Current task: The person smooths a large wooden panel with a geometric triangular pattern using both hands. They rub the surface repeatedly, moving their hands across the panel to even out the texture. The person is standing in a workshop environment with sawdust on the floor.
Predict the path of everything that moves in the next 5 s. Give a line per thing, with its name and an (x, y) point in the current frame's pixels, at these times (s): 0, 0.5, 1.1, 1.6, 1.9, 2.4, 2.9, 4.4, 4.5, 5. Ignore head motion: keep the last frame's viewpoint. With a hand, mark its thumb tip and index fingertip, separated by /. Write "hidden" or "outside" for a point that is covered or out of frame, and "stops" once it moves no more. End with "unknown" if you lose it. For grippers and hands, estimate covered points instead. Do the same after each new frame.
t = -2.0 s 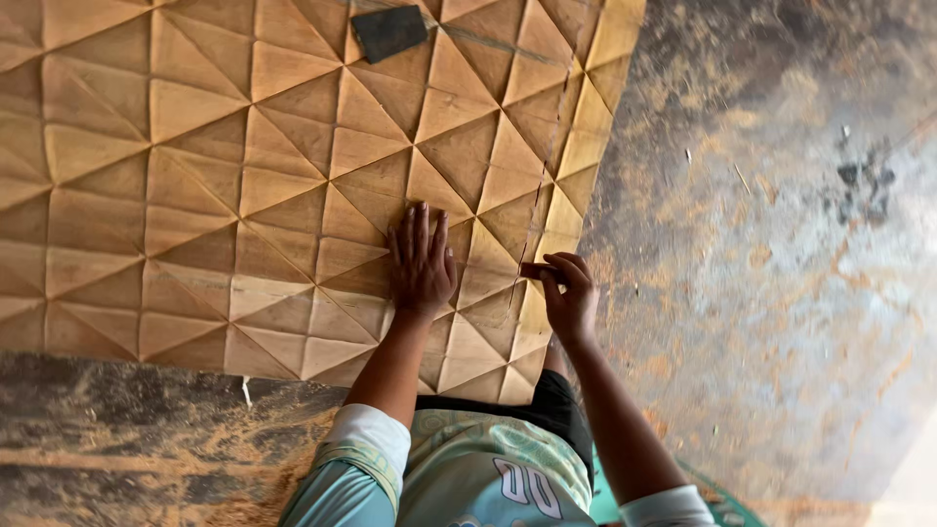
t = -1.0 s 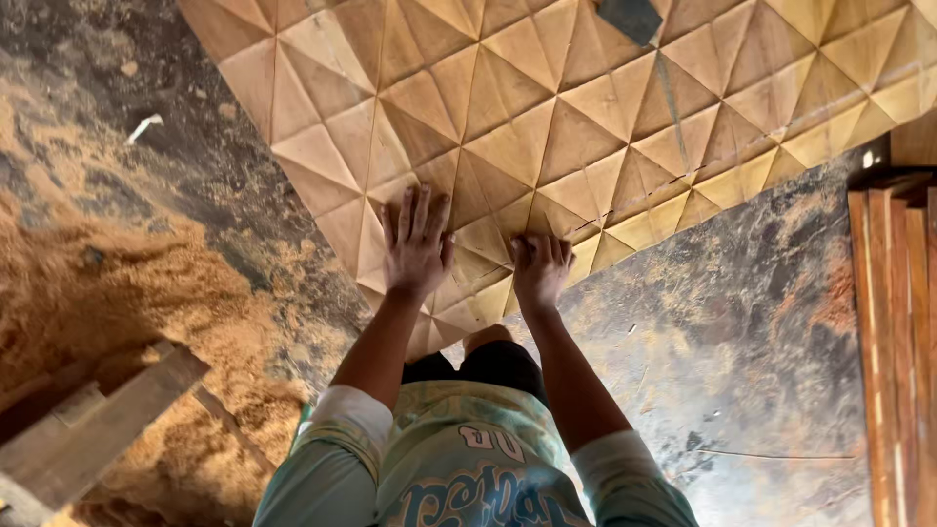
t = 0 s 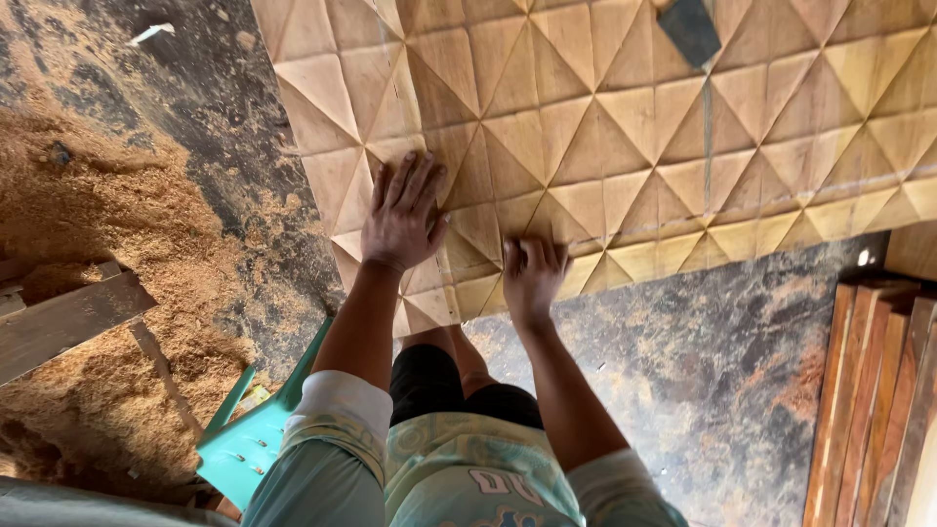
small folded brown sandpaper: (518, 246) (510, 222) (514, 212) (519, 229) (518, 234) (521, 216) (514, 233) (519, 246) (528, 217) (527, 242)
right hand: (507, 234)/(514, 238) (508, 228)/(512, 232) (508, 218)/(513, 222) (511, 210)/(518, 215) (509, 215)/(517, 222) (513, 219)/(520, 223) (506, 222)/(512, 228) (514, 227)/(520, 234) (518, 223)/(523, 229) (524, 224)/(528, 228)

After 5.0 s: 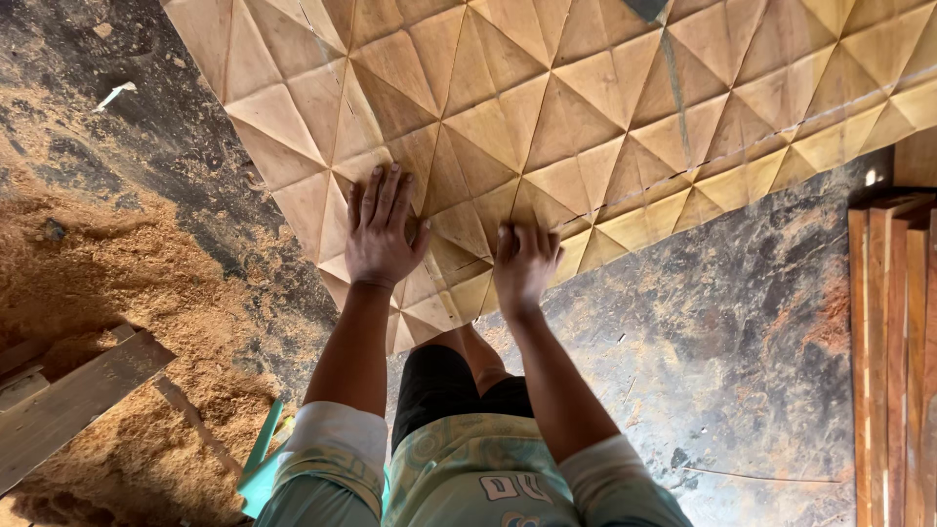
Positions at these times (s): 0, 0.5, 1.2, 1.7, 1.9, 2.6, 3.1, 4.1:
small folded brown sandpaper: (512, 233) (520, 228) (502, 246) (516, 248) (505, 240) (498, 250) (494, 261) hidden
right hand: (505, 216)/(511, 219) (515, 227)/(521, 229) (490, 262)/(509, 236) (528, 267)/(526, 246) (504, 277)/(513, 246) (504, 258)/(508, 241) (493, 280)/(494, 252) (491, 252)/(502, 221)

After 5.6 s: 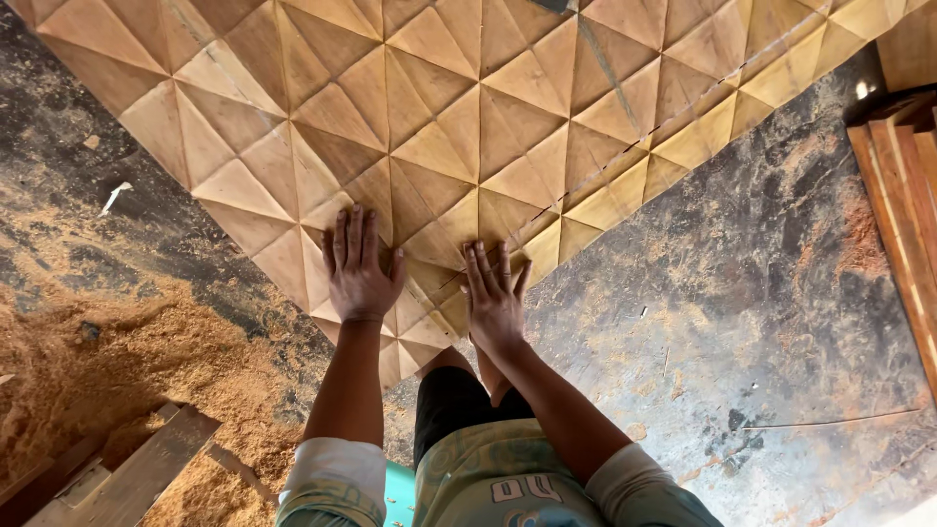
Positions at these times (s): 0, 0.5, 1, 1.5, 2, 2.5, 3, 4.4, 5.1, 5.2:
small folded brown sandpaper: hidden hidden hidden hidden hidden hidden hidden (460, 238) (477, 242) (486, 232)
left hand: (396, 247)/(370, 210) (394, 246)/(369, 209) (402, 263)/(377, 232) (395, 242)/(374, 204) stops
right hand: (463, 263)/(469, 229) (464, 257)/(468, 224) (465, 261)/(467, 230) (475, 266)/(463, 238) (464, 259)/(466, 227) (465, 248)/(471, 219) (447, 280)/(466, 231) (447, 275)/(449, 225) (495, 254)/(484, 230) (506, 244)/(495, 226)

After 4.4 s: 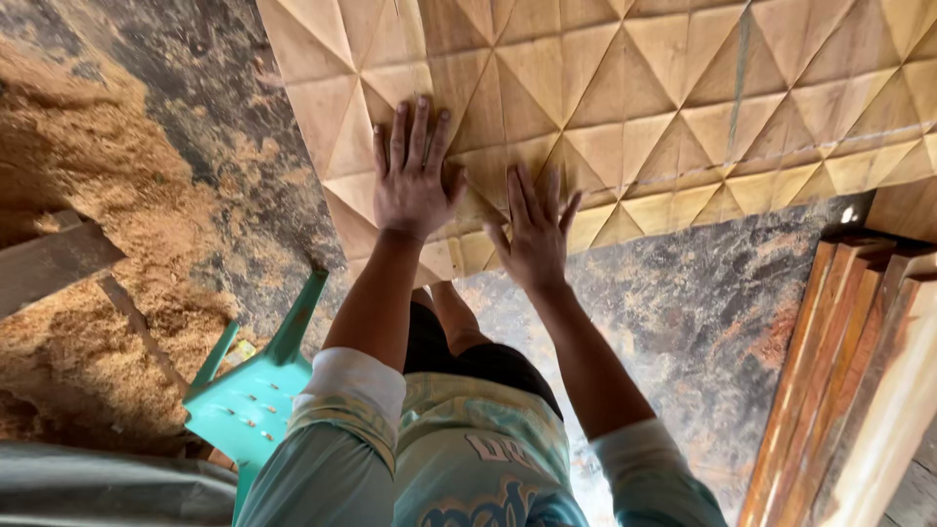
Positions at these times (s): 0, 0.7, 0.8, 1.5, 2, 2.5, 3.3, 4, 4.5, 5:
small folded brown sandpaper: (515, 181) (535, 194) (544, 188) (523, 182) (522, 170) (523, 184) (522, 186) (522, 175) (519, 158) (511, 161)
right hand: (484, 213)/(511, 162) (547, 215)/(547, 185) (559, 209)/(555, 186) (528, 205)/(532, 180) (519, 195)/(522, 166) (519, 210)/(518, 175) (518, 208)/(515, 174) (518, 194)/(515, 161) (517, 193)/(513, 162) (510, 191)/(507, 160)

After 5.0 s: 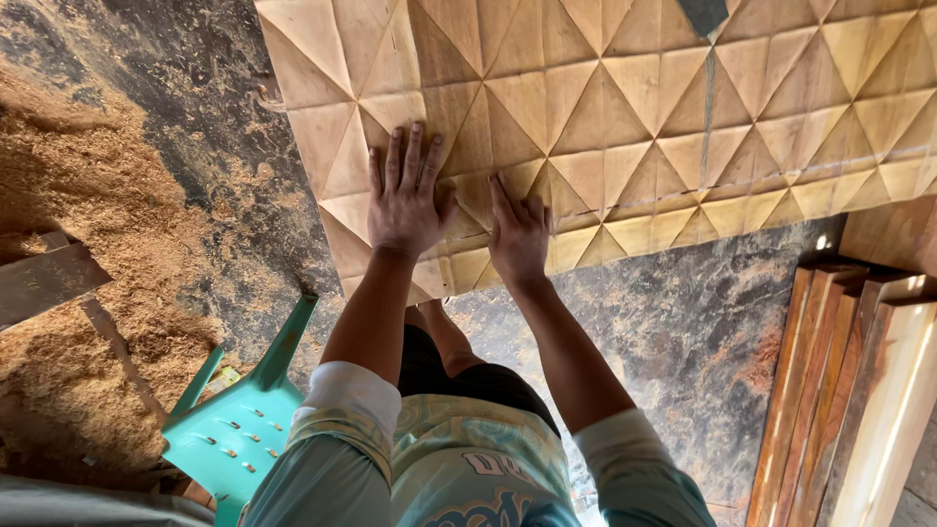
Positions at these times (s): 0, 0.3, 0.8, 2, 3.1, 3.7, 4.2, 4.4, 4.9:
small folded brown sandpaper: (498, 184) (506, 198) (515, 191) (530, 187) (530, 177) (529, 262) (482, 276) (469, 234) (493, 223)
left hand: (452, 190)/(439, 135) (451, 190)/(437, 135) (452, 189)/(437, 132) (452, 190)/(438, 132) (452, 190)/(438, 132) (453, 189)/(438, 133) (474, 260)/(479, 254) (476, 230)/(470, 228) (513, 244)/(490, 217)
right hand: (497, 213)/(494, 183) (504, 225)/(502, 190) (504, 219)/(508, 188) (518, 229)/(522, 186) (511, 223)/(522, 185) (528, 283)/(527, 252) (490, 305)/(487, 268) (538, 188)/(545, 160) (537, 144)/(544, 92)

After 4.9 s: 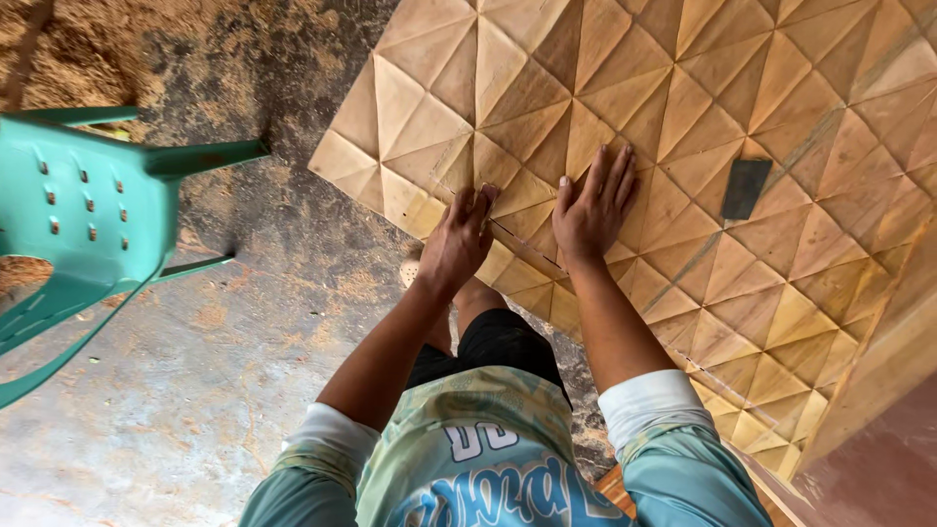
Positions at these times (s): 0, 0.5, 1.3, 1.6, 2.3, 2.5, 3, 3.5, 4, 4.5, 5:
small folded brown sandpaper: (488, 198) (482, 204) (490, 194) (487, 199) hidden hidden hidden hidden hidden hidden (494, 178)
left hand: (485, 228)/(490, 191) (485, 233)/(488, 196) (492, 215)/(496, 178) (488, 216)/(502, 179) (498, 214)/(507, 176) (499, 216)/(510, 177) (497, 209)/(505, 173) (500, 211)/(510, 175) (494, 210)/(504, 174) (499, 200)/(511, 164) (498, 221)/(494, 179)

